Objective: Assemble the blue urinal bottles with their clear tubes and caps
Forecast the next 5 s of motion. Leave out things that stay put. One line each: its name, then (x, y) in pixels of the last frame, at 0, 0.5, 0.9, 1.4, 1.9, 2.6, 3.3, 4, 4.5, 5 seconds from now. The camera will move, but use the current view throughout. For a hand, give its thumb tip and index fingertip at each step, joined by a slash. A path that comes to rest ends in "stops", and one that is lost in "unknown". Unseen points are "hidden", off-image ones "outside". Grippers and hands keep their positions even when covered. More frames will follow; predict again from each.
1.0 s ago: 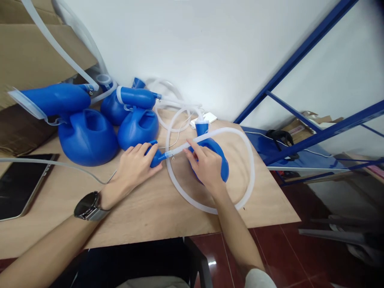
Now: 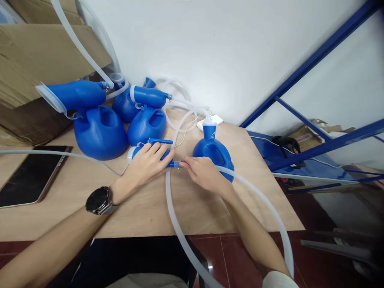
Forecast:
blue urinal funnel with handle: (154, 155) (158, 152) (164, 146) (165, 151) (160, 142) (161, 143) (162, 145) (164, 145) (165, 146) (163, 141)
clear flexible tube: (284, 236) (284, 235) (285, 240) (281, 245) (262, 244) (270, 253) (269, 251) (273, 252) (280, 260) (213, 270)
left hand: (171, 162)/(170, 151) (173, 160)/(161, 127) (162, 136)/(157, 135) (167, 152)/(151, 137) (162, 141)/(146, 132) (163, 142)/(148, 133) (164, 145)/(148, 135) (164, 146)/(148, 135) (163, 143)/(152, 132) (160, 143)/(149, 138)
right hand: (181, 162)/(186, 168) (186, 160)/(181, 154) (191, 160)/(190, 154) (190, 162)/(192, 166) (188, 159)/(195, 166) (186, 152)/(178, 154) (182, 155)/(179, 162) (183, 155)/(180, 160) (186, 154)/(179, 151) (192, 162)/(194, 146)

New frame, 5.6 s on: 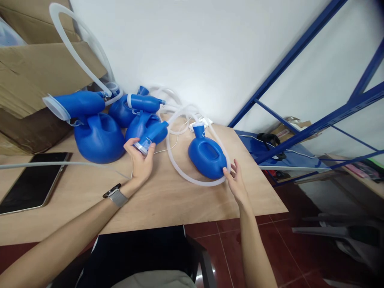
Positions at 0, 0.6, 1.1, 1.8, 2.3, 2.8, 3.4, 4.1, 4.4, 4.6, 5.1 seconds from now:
blue urinal funnel with handle: (154, 136) (178, 155) (184, 157) (198, 158) (219, 153) (226, 148) stops
blue urinal bottle: (208, 157) (207, 152) (233, 164) (242, 150) (238, 139) stops
clear flexible tube: (207, 184) (206, 170) (234, 187) (240, 161) (241, 137) stops
blue urinal bottle: (141, 126) (141, 126) (141, 126) (141, 126) (141, 126) (141, 126) (149, 128) (151, 115) (168, 125) (178, 141) (181, 158)
blue urinal funnel with handle: (145, 103) (145, 103) (145, 103) (145, 103) (145, 103) (145, 103) (145, 103) (157, 82) (167, 85) (181, 110) (184, 129)
clear flexible tube: (176, 110) (176, 110) (176, 110) (176, 110) (176, 110) (176, 110) (176, 110) (200, 99) (241, 107) (232, 122) (227, 139)
clear cap with tether ring: (130, 101) (130, 101) (130, 101) (130, 101) (130, 101) (130, 101) (130, 101) (134, 75) (130, 76) (157, 103) (168, 125)
left hand: (153, 145)/(138, 140) (176, 172)/(179, 152) (175, 176)/(178, 152) (181, 177)/(186, 162) (211, 167)/(208, 154) (207, 162)/(207, 154) (155, 136)/(139, 118) (163, 132)/(152, 125) (177, 144)/(165, 131) (182, 155)/(174, 145) (185, 166)/(180, 162)
right hand: (225, 166)/(235, 160) (211, 159)/(219, 150) (238, 174)/(246, 168) (242, 152)/(254, 151) (237, 146)/(251, 141) (222, 159)/(218, 152) (196, 156)/(199, 146) (178, 157)/(184, 142) (194, 152)/(210, 138) (206, 153)/(214, 139) (190, 152)/(190, 140)

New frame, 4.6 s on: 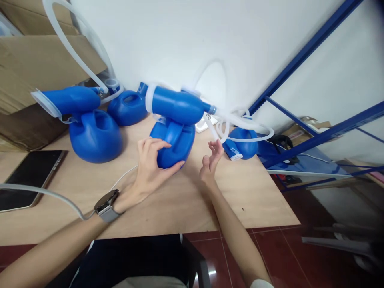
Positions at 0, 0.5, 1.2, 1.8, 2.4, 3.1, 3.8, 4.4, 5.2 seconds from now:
blue urinal bottle: (172, 142) (178, 160) (185, 166) (193, 162) (199, 165) stops
blue urinal funnel with handle: (178, 106) (183, 128) (186, 132) (180, 139) (178, 146) (178, 142) (177, 147) (183, 132) (170, 145)
clear flexible tube: (237, 121) (231, 140) (227, 139) (223, 143) (221, 150) (223, 132) (224, 136) (227, 135) (219, 135)
clear cap with tether ring: (150, 98) (164, 123) (169, 128) (161, 135) (159, 141) (158, 143) (157, 149) (145, 147) (150, 146)
translucent white collar ring: hidden hidden hidden (184, 122) (193, 124) stops
left hand: (179, 158)/(168, 146) (182, 169)/(177, 165) (175, 148)/(168, 144) (168, 146)/(163, 141) (167, 149)/(164, 151) (161, 155)/(161, 159) (170, 159)/(165, 137) (153, 148)/(147, 135) (161, 148)/(151, 152)
right hand: (206, 155)/(216, 140) (188, 154)/(190, 141) (185, 157)/(192, 140) (201, 150)/(203, 144) (165, 157)/(163, 139) (179, 154)/(163, 134) (177, 159)/(161, 139) (180, 146)/(169, 124) (170, 160)/(163, 137)

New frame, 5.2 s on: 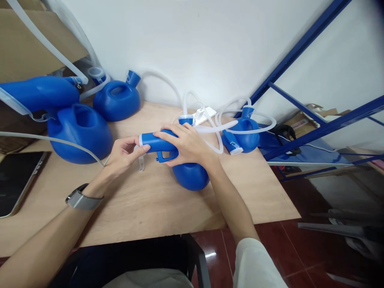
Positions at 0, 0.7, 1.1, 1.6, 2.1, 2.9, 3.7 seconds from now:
blue urinal funnel with handle: (163, 142) (168, 145) (171, 147) (174, 135) (160, 145) (145, 147) (153, 151)
clear flexible tube: (218, 129) (218, 130) (219, 130) (222, 132) (219, 138) (213, 142) (218, 139)
clear cap with tether ring: (140, 144) (142, 149) (144, 153) (135, 144) hidden hidden hidden
left hand: (152, 147)/(141, 151) (148, 140)/(144, 155) (149, 139)/(145, 152) (159, 155)/(152, 159) (153, 151)/(149, 134) (130, 149)/(132, 138) (144, 158)/(141, 143)
right hand: (164, 158)/(154, 133) (168, 161)/(158, 137) (170, 161)/(157, 141) (164, 153)/(161, 127) (161, 151)/(150, 137) (176, 143)/(171, 157) (199, 136)/(187, 137)

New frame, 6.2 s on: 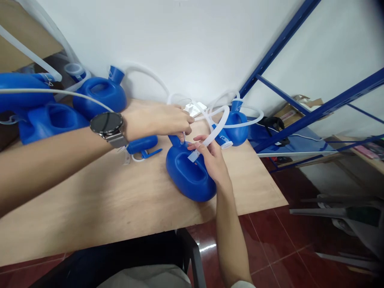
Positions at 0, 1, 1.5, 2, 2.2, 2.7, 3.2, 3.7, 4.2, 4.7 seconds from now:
blue urinal bottle: (191, 171) (194, 176) (199, 179) (198, 180) (198, 181) (196, 184) (197, 183) (198, 166) stops
blue urinal funnel with handle: (143, 144) (143, 144) (143, 144) (143, 144) (143, 144) (143, 144) (143, 144) (143, 144) (138, 147) (133, 148)
clear flexible tube: (220, 126) (223, 124) (211, 123) (214, 125) (213, 124) (214, 125) (214, 124) (216, 118) (214, 120) (213, 119)
translucent white collar ring: hidden (171, 139) (174, 143) (175, 142) (173, 145) (171, 150) (159, 144) (129, 152) (135, 158) (126, 157)
left hand: (182, 136)/(180, 135) (182, 118)/(171, 129) (165, 106)/(158, 117) (179, 144)/(169, 148) (178, 154)/(162, 155) (177, 159)/(158, 157) (172, 149)/(151, 152) (140, 149)/(133, 149) (150, 164)/(153, 155) (138, 156)/(134, 152)
right hand: (195, 141)/(195, 140) (198, 148)/(198, 144) (206, 150)/(209, 154) (207, 148)/(206, 150) (205, 150)/(204, 150) (204, 156)/(202, 153) (204, 156)/(201, 153) (210, 128)/(207, 132) (222, 134)/(223, 154) (152, 156)/(139, 141)

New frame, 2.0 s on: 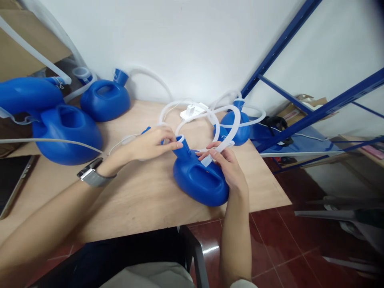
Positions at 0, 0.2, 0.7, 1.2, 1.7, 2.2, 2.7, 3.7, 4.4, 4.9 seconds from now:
blue urinal bottle: (201, 178) (200, 179) (199, 182) (200, 182) (201, 165) stops
blue urinal funnel with handle: (147, 132) (147, 132) (147, 132) (147, 132) (147, 132) (149, 145) (143, 147) (138, 160) (148, 159) (146, 161)
translucent white collar ring: (179, 140) (177, 143) (175, 148) (164, 141) (136, 150) (142, 157) (133, 155) (122, 158) (131, 160) (127, 162)
left hand: (182, 143)/(173, 147) (182, 152)/(166, 153) (181, 157)/(162, 155) (176, 147)/(155, 151) (145, 148)/(138, 148) (154, 163)/(157, 154) (142, 155)/(139, 151) (125, 143)/(140, 145) (125, 139)/(137, 138) (132, 152)/(138, 142)
right hand: (210, 147)/(209, 149) (208, 149)/(206, 149) (206, 154)/(204, 152) (207, 154)/(204, 152) (213, 128)/(209, 132) (225, 133)/(225, 153) (156, 156)/(144, 141) (136, 167)/(138, 150) (145, 167)/(143, 151) (141, 177)/(139, 155)

